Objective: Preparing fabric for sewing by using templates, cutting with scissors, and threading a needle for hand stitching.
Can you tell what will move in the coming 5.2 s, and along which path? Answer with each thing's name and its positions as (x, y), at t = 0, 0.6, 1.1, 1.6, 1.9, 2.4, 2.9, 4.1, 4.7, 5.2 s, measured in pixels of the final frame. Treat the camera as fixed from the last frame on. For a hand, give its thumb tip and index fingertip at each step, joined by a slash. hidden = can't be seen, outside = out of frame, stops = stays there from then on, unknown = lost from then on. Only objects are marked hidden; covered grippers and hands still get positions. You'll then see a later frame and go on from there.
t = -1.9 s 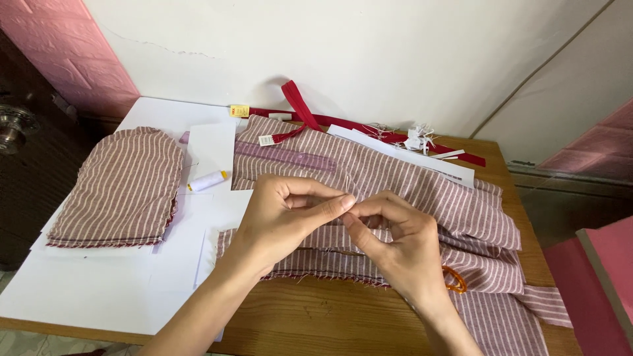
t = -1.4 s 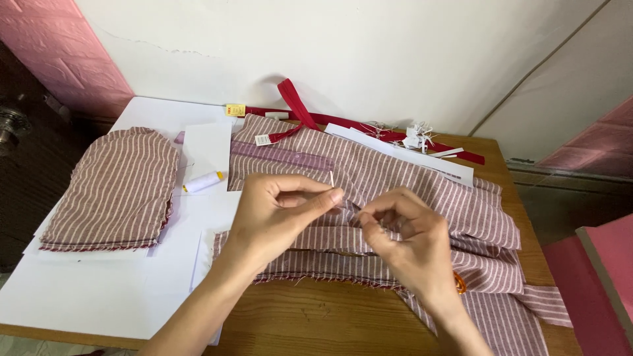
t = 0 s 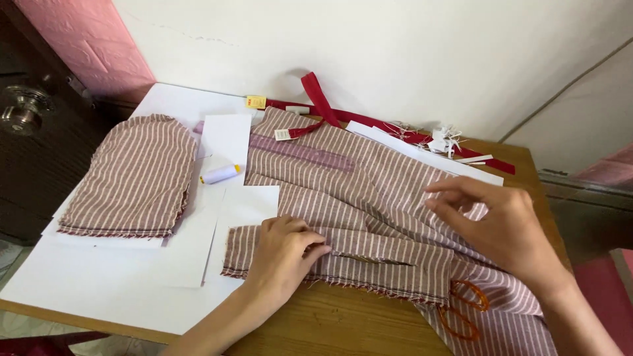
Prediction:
white thread spool with yellow ends: (221, 174) (220, 174) (306, 202) (371, 215) (374, 211) (370, 213) (369, 213) (337, 218) (297, 210) (300, 208)
left hand: (327, 252)/(323, 240) (221, 179)/(218, 163) (314, 215)/(325, 194) (357, 233)/(355, 203) (358, 228)/(353, 203) (361, 231)/(357, 202) (368, 233)/(357, 204) (332, 232)/(332, 212) (293, 219)/(290, 207) (314, 262)/(315, 254)
right hand: (430, 213)/(430, 190) (416, 251)/(414, 234) (365, 236)/(359, 220) (371, 231)/(375, 218) (411, 213)/(401, 214) (410, 207)/(407, 209) (375, 225)/(369, 214) (370, 236)/(365, 236) (440, 195)/(433, 191) (374, 200)/(368, 196)

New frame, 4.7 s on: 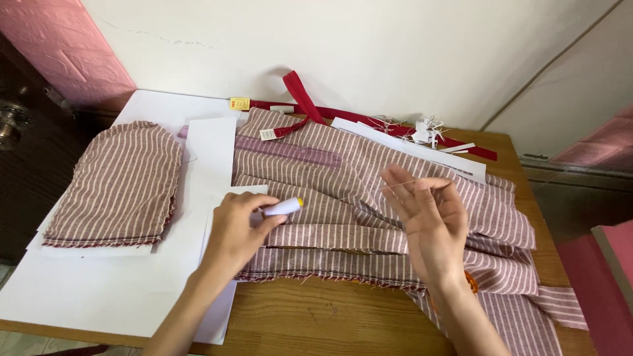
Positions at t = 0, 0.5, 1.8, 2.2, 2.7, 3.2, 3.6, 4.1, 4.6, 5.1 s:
white thread spool with yellow ends: (283, 208) (296, 205) stops
sewing needle: (400, 184) hidden hidden hidden hidden hidden (342, 201) (347, 191) (347, 191) (359, 184)
left hand: (281, 218)/(278, 207) (304, 260)/(305, 251) (359, 204)/(360, 199) (345, 194)/(345, 192) (330, 187)/(331, 181) (346, 217)/(349, 207) (335, 208)/(339, 198) (325, 184)/(325, 176) (334, 193)/(335, 187) (320, 264)/(341, 254)
right hand: (422, 184)/(415, 181) (359, 194)/(353, 190) (397, 186)/(404, 142) (398, 185)/(393, 152) (367, 197)/(375, 159) (398, 187)/(382, 158) (348, 214)/(344, 206) (358, 204)/(357, 195) (364, 203)/(358, 192) (370, 196)/(364, 187)

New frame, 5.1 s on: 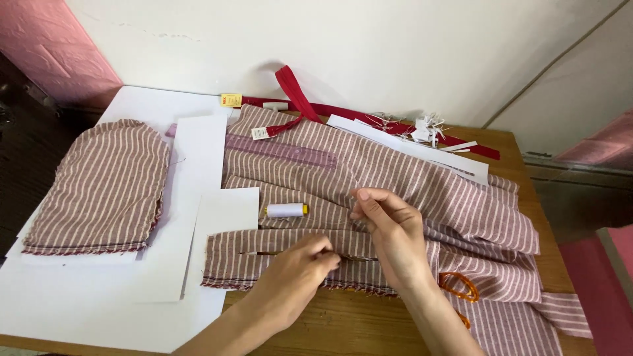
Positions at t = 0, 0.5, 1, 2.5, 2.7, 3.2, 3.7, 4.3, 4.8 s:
striped fabric strip with slit: (341, 255) (359, 255) (350, 249) (297, 252) (283, 249) (318, 251) stops
sewing needle: (353, 188) (358, 190) (363, 184) hidden hidden (344, 169) (350, 180) hidden hidden
left hand: (313, 271)/(334, 260) (330, 269)/(347, 260) (340, 242)/(340, 239) (226, 270)/(230, 276) (186, 260)/(191, 258) (318, 168)/(323, 155) (336, 188)/(333, 173) (345, 199)/(345, 187) (351, 224)/(362, 223)
right hand: (365, 201)/(358, 192) (366, 201)/(359, 193) (377, 197)/(371, 192) (385, 222)/(383, 211) (422, 203)/(415, 202) (359, 185)/(359, 174) (358, 195)/(359, 184) (367, 182)/(363, 174) (417, 162)/(413, 157)

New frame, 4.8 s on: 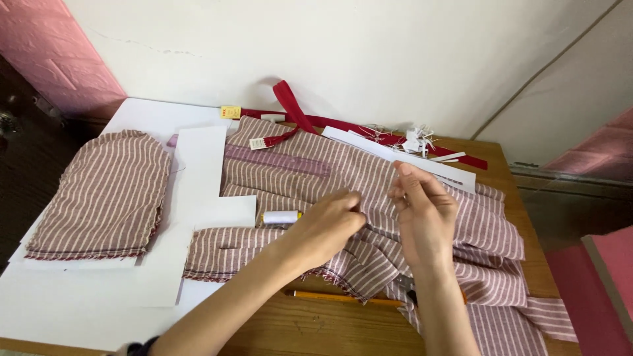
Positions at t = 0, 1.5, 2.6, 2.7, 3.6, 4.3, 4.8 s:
left hand: (347, 230)/(357, 229) (342, 196)/(339, 183) (344, 202)/(347, 186) stops
right hand: (407, 170)/(403, 166) (361, 199)/(358, 188) (362, 197)/(363, 188) (361, 197)/(363, 188) (364, 200)/(363, 190) (367, 200)/(369, 194) (361, 200)/(364, 188)

